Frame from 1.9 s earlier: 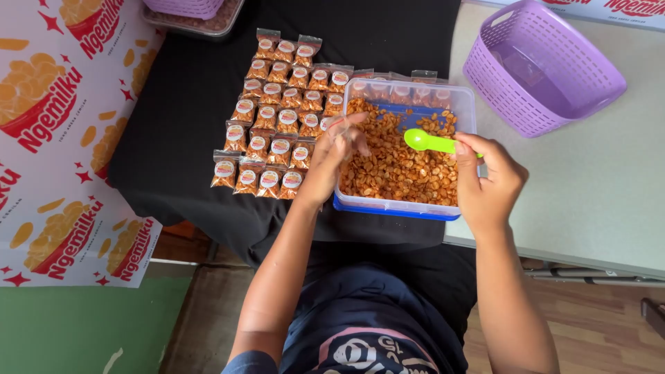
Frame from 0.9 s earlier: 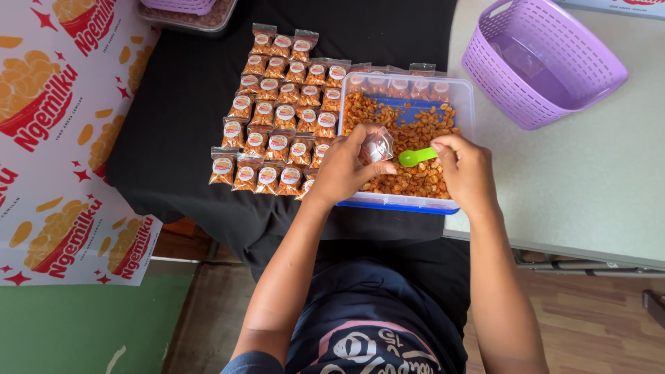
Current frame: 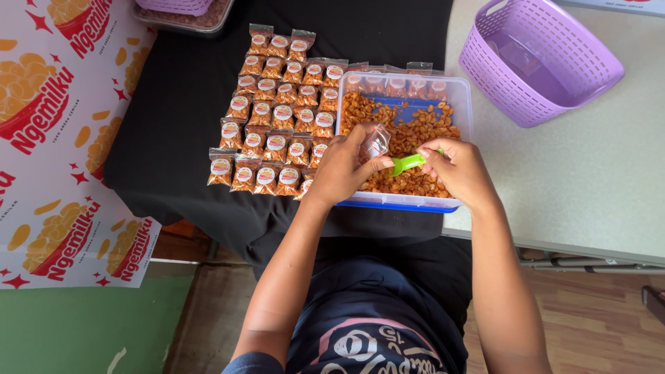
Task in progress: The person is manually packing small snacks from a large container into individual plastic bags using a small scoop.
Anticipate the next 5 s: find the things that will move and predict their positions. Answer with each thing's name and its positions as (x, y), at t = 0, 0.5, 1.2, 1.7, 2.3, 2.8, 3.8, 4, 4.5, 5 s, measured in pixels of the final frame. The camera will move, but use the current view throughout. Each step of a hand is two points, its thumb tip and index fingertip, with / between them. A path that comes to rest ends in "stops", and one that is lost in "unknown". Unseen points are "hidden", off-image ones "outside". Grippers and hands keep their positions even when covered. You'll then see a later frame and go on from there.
green plastic scoop: (414, 161) (409, 166) (423, 145) (424, 142) (400, 152) (391, 150) (389, 145) (392, 142) (393, 148) (393, 151)
left hand: (392, 162)/(379, 130) (394, 165)/(379, 131) (395, 171)/(379, 133) (396, 173)/(382, 133) (397, 174)/(384, 137) (397, 171)/(385, 128) (380, 153)/(380, 115) (377, 151)/(378, 114) (386, 156)/(384, 123) (385, 157)/(387, 135)
right hand: (425, 152)/(418, 150) (418, 157)/(412, 156) (449, 135)/(442, 133) (453, 131)/(446, 128) (417, 142)/(411, 138) (406, 146)/(396, 140) (407, 150)/(396, 144) (412, 146)/(403, 139) (411, 149)/(402, 142) (414, 155)/(404, 148)

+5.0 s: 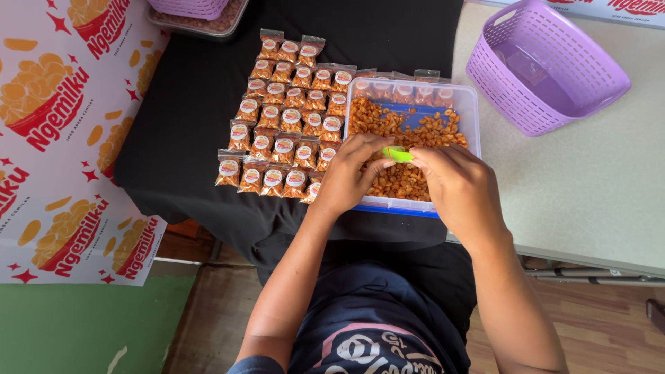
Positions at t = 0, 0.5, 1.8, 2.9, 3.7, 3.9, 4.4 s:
green plastic scoop: (401, 156) (398, 156) (397, 157) (425, 153) (404, 151) stops
left hand: (392, 161)/(395, 140) (392, 162)/(394, 141) (392, 170)/(395, 144) (390, 164)/(382, 131) (394, 167)/(376, 132) (393, 167)/(383, 137) (392, 165)/(382, 138)
right hand: (422, 160)/(411, 153) (418, 160)/(405, 153) (414, 154)/(404, 150) (440, 146)/(435, 141) (418, 149)/(407, 146) (414, 148)/(407, 146) (421, 145)/(416, 144)

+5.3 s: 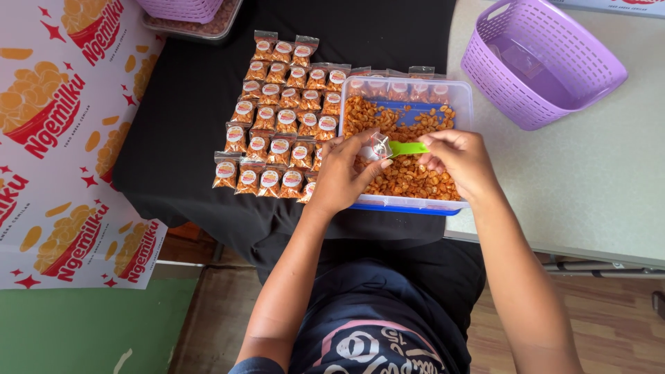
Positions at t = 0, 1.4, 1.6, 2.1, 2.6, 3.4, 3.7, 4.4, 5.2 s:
green plastic scoop: (409, 148) (386, 151) (377, 149) (423, 127) (407, 162) (398, 170) (411, 158) (421, 141) (403, 149)
small clear plastic snack bag: (374, 150) (371, 151) (370, 150) (340, 139) (361, 140) (368, 139) (370, 141) (380, 150) (381, 151)
left hand: (391, 166)/(376, 140) (388, 165)/(375, 130) (386, 164)/(374, 130) (330, 138)/(340, 111) (369, 141)/(375, 121) (380, 149)/(372, 115) (382, 150)/(376, 115) (392, 163)/(384, 125) (394, 169)/(388, 129)
right hand: (425, 139)/(420, 140) (405, 147)/(389, 141) (400, 155)/(382, 149) (447, 134)/(439, 129) (423, 157)/(414, 153) (407, 162)/(403, 161) (431, 150)/(426, 149) (444, 137)/(440, 132) (423, 148)/(408, 143)

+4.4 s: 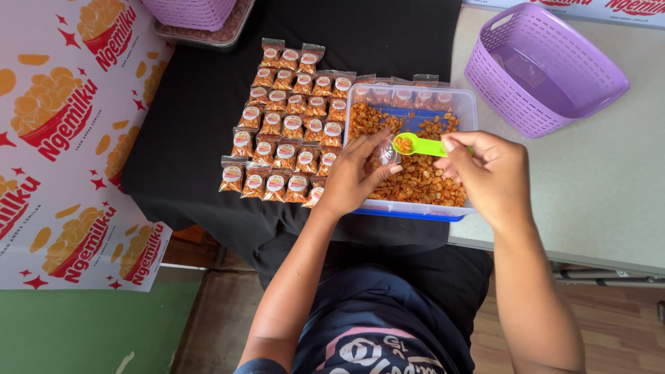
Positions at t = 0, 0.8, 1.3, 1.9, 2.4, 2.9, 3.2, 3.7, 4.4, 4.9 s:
green plastic scoop: (425, 146) (408, 154) (400, 154) (406, 161) (414, 151) (439, 169) (416, 171) (412, 171) (418, 159) (427, 137)
left hand: (396, 168)/(388, 130) (398, 174)/(393, 134) (397, 173)/(391, 138) (396, 175)/(395, 144) (392, 165)/(394, 141) (384, 155)/(387, 137) (396, 171)/(384, 130) (394, 165)/(388, 133) (395, 164)/(384, 130) (394, 168)/(384, 138)
right hand: (447, 143)/(444, 138) (427, 153)/(413, 148) (429, 159)/(411, 162) (428, 157)/(414, 158) (438, 154)/(420, 152) (453, 164)/(446, 162) (430, 165)/(421, 162) (423, 163)/(419, 162) (436, 151)/(432, 152) (455, 127)/(449, 126)

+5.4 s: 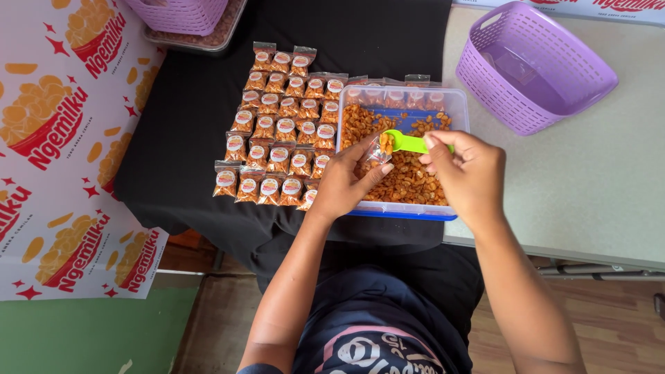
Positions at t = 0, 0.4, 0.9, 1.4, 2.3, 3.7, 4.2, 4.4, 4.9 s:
green plastic scoop: (410, 144) (398, 151) (387, 159) (386, 165) (420, 148) (392, 174) (413, 154) (420, 140) (408, 146)
right hand: (429, 140)/(424, 136) (419, 154)/(408, 148) (412, 161)/(397, 157) (411, 164)/(392, 160) (440, 144)/(433, 143) (402, 163)/(398, 165) (435, 145)/(431, 147) (447, 132)/(441, 132) (429, 139)/(424, 136)

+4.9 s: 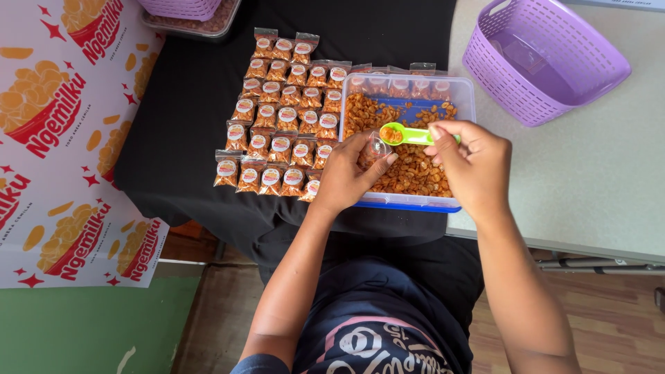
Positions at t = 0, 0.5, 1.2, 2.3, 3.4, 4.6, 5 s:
green plastic scoop: (414, 136) (396, 144) (423, 128) (413, 156) (400, 172) (414, 158) (425, 142)
left hand: (395, 159)/(383, 138) (396, 160)/(383, 142) (397, 171)/(376, 145) (391, 163)/(387, 138) (393, 159)/(379, 140) (384, 157)/(370, 139) (388, 157)/(377, 141)
right hand: (435, 129)/(430, 126) (415, 147)/(407, 142) (446, 129)/(440, 125) (427, 150)/(422, 146) (414, 167)/(407, 167) (434, 147)/(428, 147) (454, 134)/(446, 131)

